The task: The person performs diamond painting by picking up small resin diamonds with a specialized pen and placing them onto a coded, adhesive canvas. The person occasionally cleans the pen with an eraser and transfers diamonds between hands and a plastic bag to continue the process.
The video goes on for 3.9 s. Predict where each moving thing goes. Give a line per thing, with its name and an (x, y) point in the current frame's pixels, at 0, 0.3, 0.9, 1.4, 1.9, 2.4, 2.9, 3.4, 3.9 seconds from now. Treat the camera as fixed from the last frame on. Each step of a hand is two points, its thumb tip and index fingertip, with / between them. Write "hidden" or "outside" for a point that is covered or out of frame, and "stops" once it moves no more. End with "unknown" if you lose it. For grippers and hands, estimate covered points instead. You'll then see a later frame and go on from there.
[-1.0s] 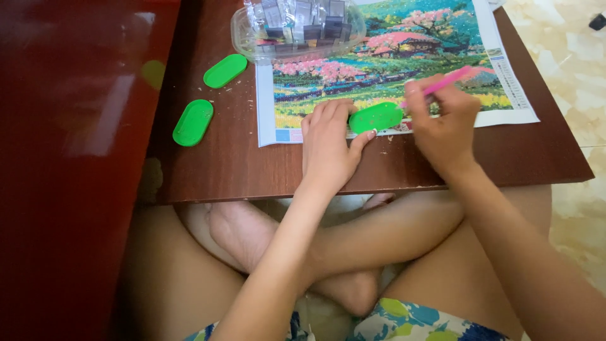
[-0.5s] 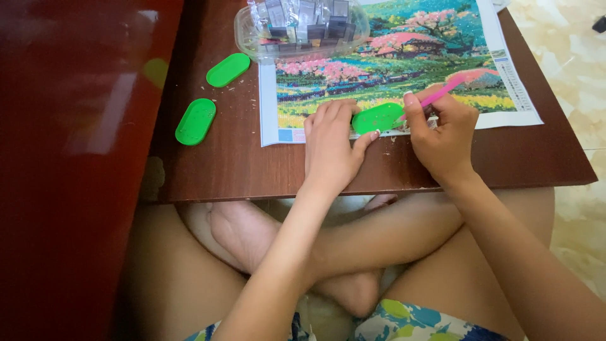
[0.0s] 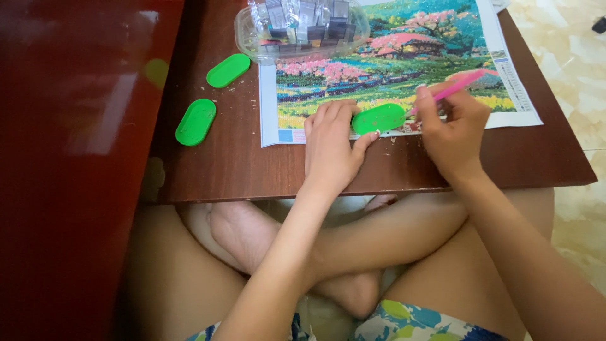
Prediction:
pink diamond painting pen: (447, 92) (483, 73) (475, 76) (491, 76) (455, 109) (453, 112) (453, 111) (455, 114) (450, 114)
right hand: (419, 88)/(412, 105) (456, 72)/(452, 81) (451, 76)/(450, 81) (467, 69)/(462, 72) (439, 100)/(438, 101) (438, 101)/(438, 101) (439, 102)/(437, 104) (438, 103)/(439, 104) (435, 103)/(435, 96)

